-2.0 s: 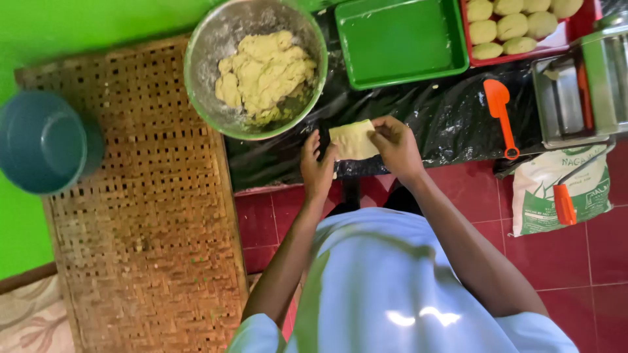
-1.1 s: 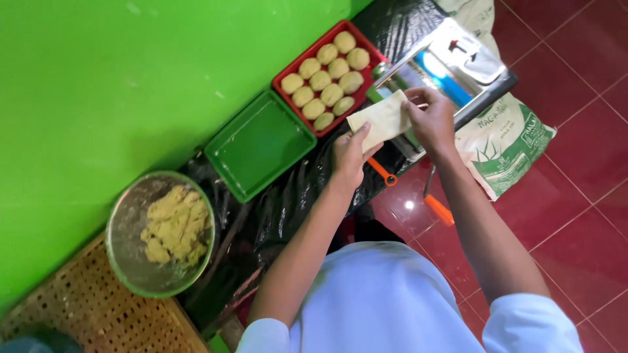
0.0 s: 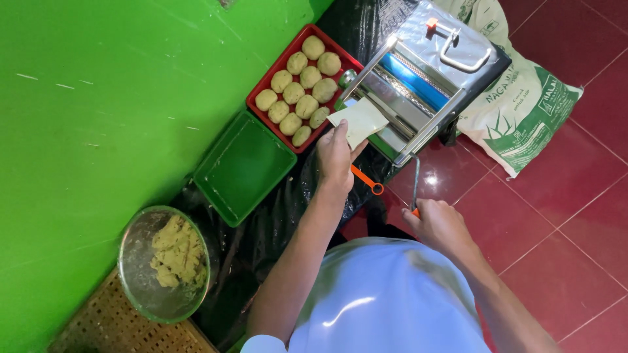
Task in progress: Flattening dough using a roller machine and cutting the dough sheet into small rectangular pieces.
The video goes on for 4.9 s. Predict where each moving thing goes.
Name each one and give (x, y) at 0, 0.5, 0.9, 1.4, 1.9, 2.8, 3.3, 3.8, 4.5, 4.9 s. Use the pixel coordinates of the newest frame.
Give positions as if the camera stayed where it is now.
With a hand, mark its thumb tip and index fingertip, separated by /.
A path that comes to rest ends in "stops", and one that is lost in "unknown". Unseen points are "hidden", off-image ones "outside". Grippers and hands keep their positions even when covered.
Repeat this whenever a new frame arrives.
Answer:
pale dough sheet: (359, 122) (363, 122) (358, 122) (356, 123) (355, 119) (360, 112) (357, 125) (355, 137) (356, 140) (361, 138)
roller machine crank with orange grip: (416, 210) (420, 216) (453, 191) (469, 173) (478, 147) (420, 186) (408, 220) (431, 223) (476, 171) (454, 176)
left hand: (342, 122)/(355, 118) (348, 122)/(361, 121) (345, 119)/(359, 119) (339, 121)/(351, 120) (336, 118)/(348, 115) (354, 119)/(354, 108) (350, 126)/(348, 118) (346, 133)/(353, 128) stops
right hand: (405, 213)/(421, 221) (411, 216)/(420, 221) (439, 190)/(455, 192) (459, 171)/(473, 173) (473, 141)/(480, 146) (412, 184)/(417, 188) (393, 216)/(405, 227) (408, 222)/(418, 232) (463, 163)/(472, 167) (444, 173)/(453, 178)

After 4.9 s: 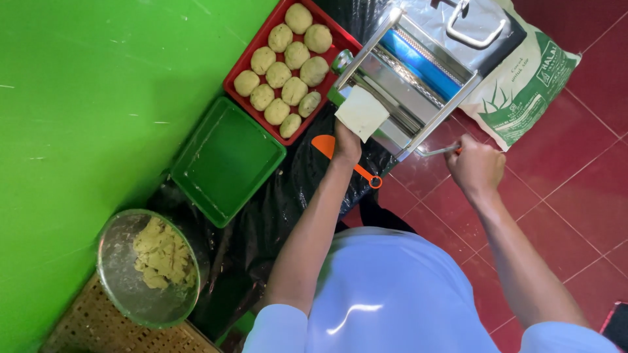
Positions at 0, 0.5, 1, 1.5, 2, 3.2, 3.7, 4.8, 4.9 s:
pale dough sheet: (361, 113) (360, 111) (357, 110) (353, 114) (345, 119) (336, 130) (332, 129) (323, 131) (322, 133)
roller machine crank with orange grip: (457, 150) (411, 187) (411, 208) (432, 201) (475, 151) (410, 193) (425, 191) (448, 120) (436, 127)
left hand: (345, 110)/(358, 100) (321, 106)/(337, 99) (336, 120)/(338, 111) (327, 119)/(331, 111) (319, 126)/(323, 119) (312, 137)/(315, 126) (304, 140)/(308, 131) (289, 152)/(296, 144) (288, 152)/(296, 144)
right hand: (450, 148)/(459, 153) (399, 193)/(408, 194) (396, 211)/(406, 217) (416, 205)/(423, 210) (460, 149)/(473, 149) (396, 191)/(411, 202) (409, 196)/(419, 202) (440, 112)/(446, 119) (434, 120)/(440, 124)

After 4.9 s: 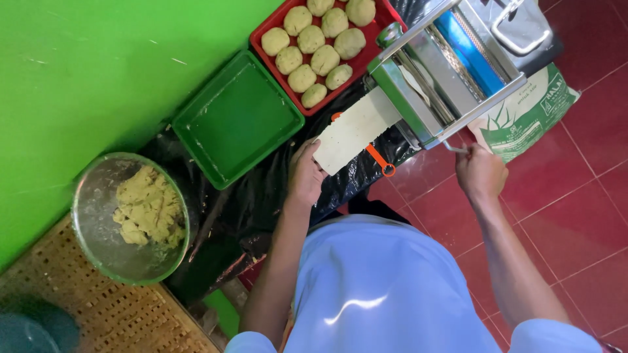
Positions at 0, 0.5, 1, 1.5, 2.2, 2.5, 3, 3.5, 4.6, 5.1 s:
pale dough sheet: (355, 130) (356, 134) (353, 134) (347, 136) (307, 157) (279, 185) (282, 172) (262, 187) stops
roller machine crank with orange grip: (465, 152) (426, 197) (452, 200) (523, 152) (430, 136) stops
left hand: (315, 142)/(324, 135) (311, 148)/(320, 141) (307, 154)/(315, 146) (302, 157)/(308, 148) (288, 157)/(296, 145) (252, 186)/(262, 173) (251, 197)/(254, 190) (239, 193)/(237, 188) (243, 195)/(243, 193) (240, 199)/(239, 200)
right hand: (465, 145)/(469, 150) (412, 198)/(420, 207) (436, 202)/(443, 213) (498, 153)/(506, 155) (384, 165)/(373, 165) (340, 153)/(310, 167) (308, 153)/(307, 154) (285, 176)/(282, 171) (281, 191)/(276, 187) (282, 178)/(285, 171)

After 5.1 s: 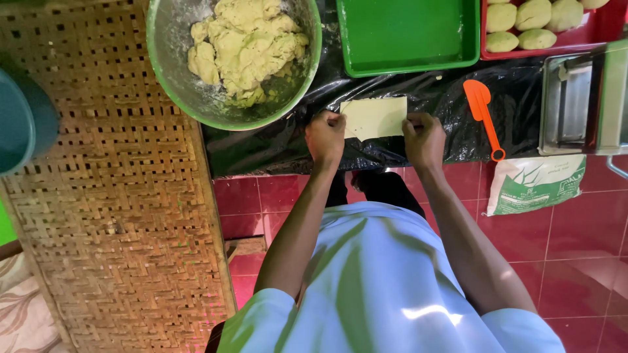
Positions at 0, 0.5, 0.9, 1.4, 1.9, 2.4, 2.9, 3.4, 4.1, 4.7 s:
pale dough sheet: (374, 118) (364, 116) (357, 116) (355, 120) (354, 122) (355, 123) (358, 119) (358, 121) (354, 136) (362, 134)
orange plastic spatula: (484, 115) (484, 115) (484, 115) (484, 115) (484, 115) (484, 115) (484, 115) (484, 115) (484, 111) (408, 120)
left hand: (344, 116)/(339, 116) (351, 108)/(349, 109) (346, 112)/(344, 110) (341, 115)/(338, 113) (359, 144)/(348, 116) (360, 156)/(345, 123) (346, 128)/(340, 101) (358, 124)/(361, 90) (347, 140)/(329, 122) (365, 143)/(368, 119)
right hand: (407, 122)/(411, 117) (382, 119)/(383, 107) (377, 125)/(370, 112) (370, 141)/(362, 119) (357, 158)/(355, 119) (364, 145)/(368, 104) (366, 139)/(377, 120) (366, 122)/(371, 117) (480, 127)/(504, 108) (413, 131)/(420, 130)

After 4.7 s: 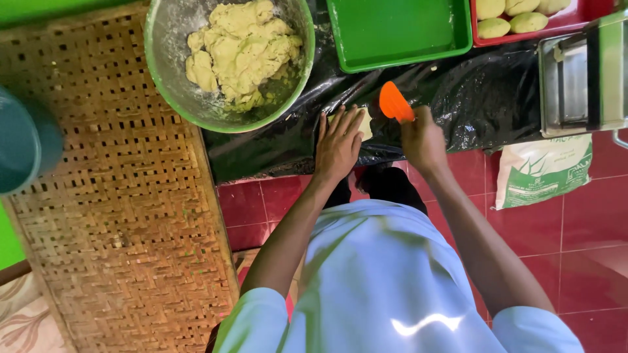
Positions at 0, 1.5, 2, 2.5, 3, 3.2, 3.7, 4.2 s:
orange plastic spatula: (401, 109) (369, 133) (383, 132) (368, 117) (415, 120) (416, 121) (386, 129) (371, 120)
left hand: (361, 134)/(362, 109) (357, 134)/(355, 106) (359, 132)/(350, 103) (357, 134)/(349, 106) (350, 129)/(350, 115) (352, 128)/(347, 119) (342, 145)/(332, 145) (362, 138)/(360, 111)
right hand: (407, 119)/(414, 118) (372, 148)/(376, 141) (384, 149)/(390, 140) (369, 132)/(376, 119) (411, 129)/(419, 121) (415, 133)/(419, 127) (385, 138)/(391, 134) (373, 130)/(377, 128)

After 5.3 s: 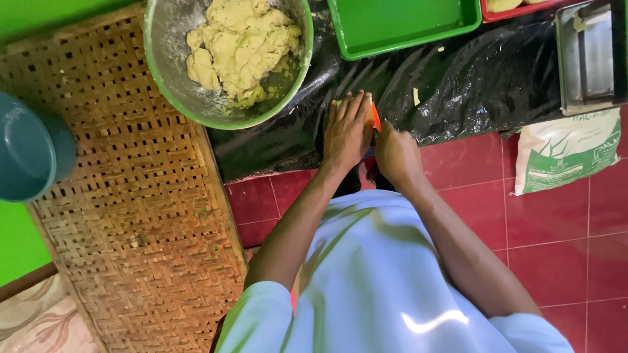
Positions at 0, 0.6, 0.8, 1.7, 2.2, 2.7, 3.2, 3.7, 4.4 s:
orange plastic spatula: (377, 122) (389, 123) (383, 125) (456, 93) stops
small dough scrap: (416, 96) (416, 96) (416, 96) (416, 96) (400, 97) hidden hidden hidden hidden
left hand: (372, 125)/(367, 92) (372, 125)/(367, 90) (372, 125)/(366, 91) (361, 106)/(364, 88) (340, 125)/(336, 112) (347, 130)/(348, 111) (353, 137)/(350, 111) (354, 138)/(355, 112) (349, 141)/(344, 111)
right hand: (378, 134)/(383, 133) (393, 135)/(395, 127) (386, 138)/(388, 136) (399, 108)/(424, 86) (402, 101)/(404, 95) (361, 122)/(357, 117) (368, 129)/(362, 108) (372, 137)/(363, 116) (370, 140)/(362, 110)

